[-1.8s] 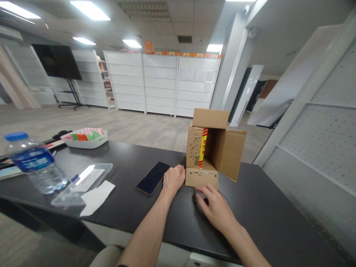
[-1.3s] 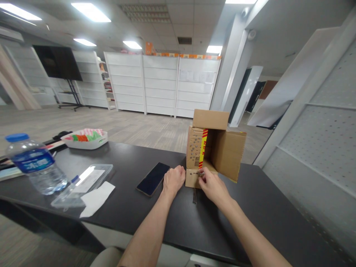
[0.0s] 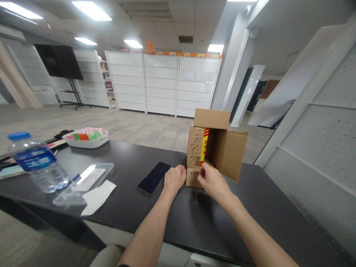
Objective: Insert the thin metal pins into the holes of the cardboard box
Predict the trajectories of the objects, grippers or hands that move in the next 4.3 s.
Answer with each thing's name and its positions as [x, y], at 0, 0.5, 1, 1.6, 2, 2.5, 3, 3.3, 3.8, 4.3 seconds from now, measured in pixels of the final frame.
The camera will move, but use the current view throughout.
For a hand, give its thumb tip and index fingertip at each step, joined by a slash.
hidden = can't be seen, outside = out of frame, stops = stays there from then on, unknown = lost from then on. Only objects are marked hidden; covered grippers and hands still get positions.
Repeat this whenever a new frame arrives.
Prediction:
thin dark metal pin: [199, 173] [199, 196] stops
right hand: [202, 175]/[202, 175] [205, 199]/[203, 201] [203, 205]/[200, 206] [204, 206]/[200, 206] [203, 205]/[198, 204] [202, 204]/[197, 203] [201, 204]/[196, 202] [198, 203]/[192, 200] stops

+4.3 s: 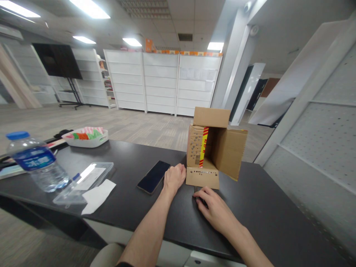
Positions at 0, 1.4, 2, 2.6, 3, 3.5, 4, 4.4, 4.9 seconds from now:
thin dark metal pin: hidden [200, 172] [200, 172] [200, 178] [199, 196] stops
right hand: [200, 199]/[194, 199] [202, 173]/[201, 172] [203, 172]/[202, 172] [204, 182]/[201, 182] [204, 201]/[200, 203] [203, 202]/[199, 203] [204, 203]/[199, 203] [204, 202]/[199, 202] [207, 183]/[204, 178]

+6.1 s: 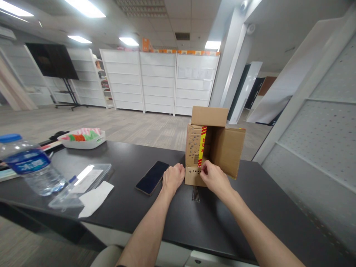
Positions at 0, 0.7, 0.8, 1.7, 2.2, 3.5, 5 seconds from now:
thin dark metal pin: [201, 171] [201, 193] [200, 198] [199, 194] stops
right hand: [204, 172]/[203, 171] [205, 197]/[204, 199] [205, 200]/[204, 202] [204, 202]/[201, 204] [205, 203]/[201, 203] [206, 177]/[205, 173] [206, 172]/[206, 172]

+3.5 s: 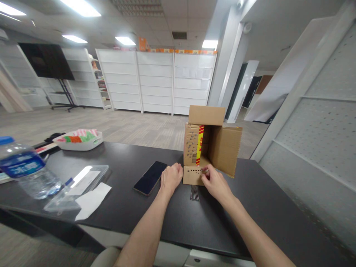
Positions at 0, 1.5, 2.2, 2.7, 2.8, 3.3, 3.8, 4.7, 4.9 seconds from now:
thin dark metal pin: [202, 171] [201, 170] [199, 196] stops
right hand: [204, 176]/[203, 172] [204, 171]/[204, 171] [204, 202]/[202, 204] [204, 202]/[201, 204] [204, 202]/[201, 204] [204, 202]/[201, 203] [205, 201]/[201, 201] [206, 174]/[204, 171] [205, 173]/[204, 172]

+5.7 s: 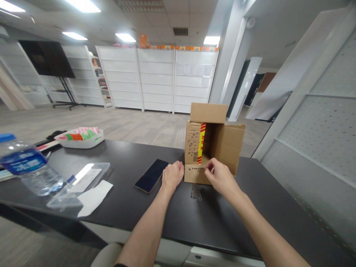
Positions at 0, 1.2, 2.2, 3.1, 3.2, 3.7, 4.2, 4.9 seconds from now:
thin dark metal pin: [205, 169] [201, 193] stops
thin dark metal pin: hidden hidden hidden [207, 169] [206, 169] [207, 169] [207, 175] [202, 196]
right hand: [208, 170]/[208, 169] [207, 202]/[204, 203] [208, 193]/[206, 194] [209, 173]/[207, 170] [209, 173]/[208, 170] [210, 170]/[210, 170] [210, 180]/[210, 180] [208, 203]/[205, 204]

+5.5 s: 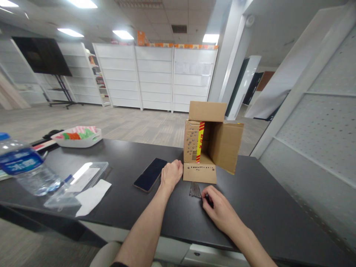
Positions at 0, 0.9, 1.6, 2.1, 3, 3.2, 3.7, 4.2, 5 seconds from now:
right hand: [206, 199]/[203, 200] [196, 197]/[193, 197] [198, 198]/[192, 196] [197, 197]/[193, 197] [197, 198]/[193, 197] [196, 198]/[191, 195] [195, 199]/[186, 191] [194, 200]/[187, 194] [196, 200]/[189, 193]

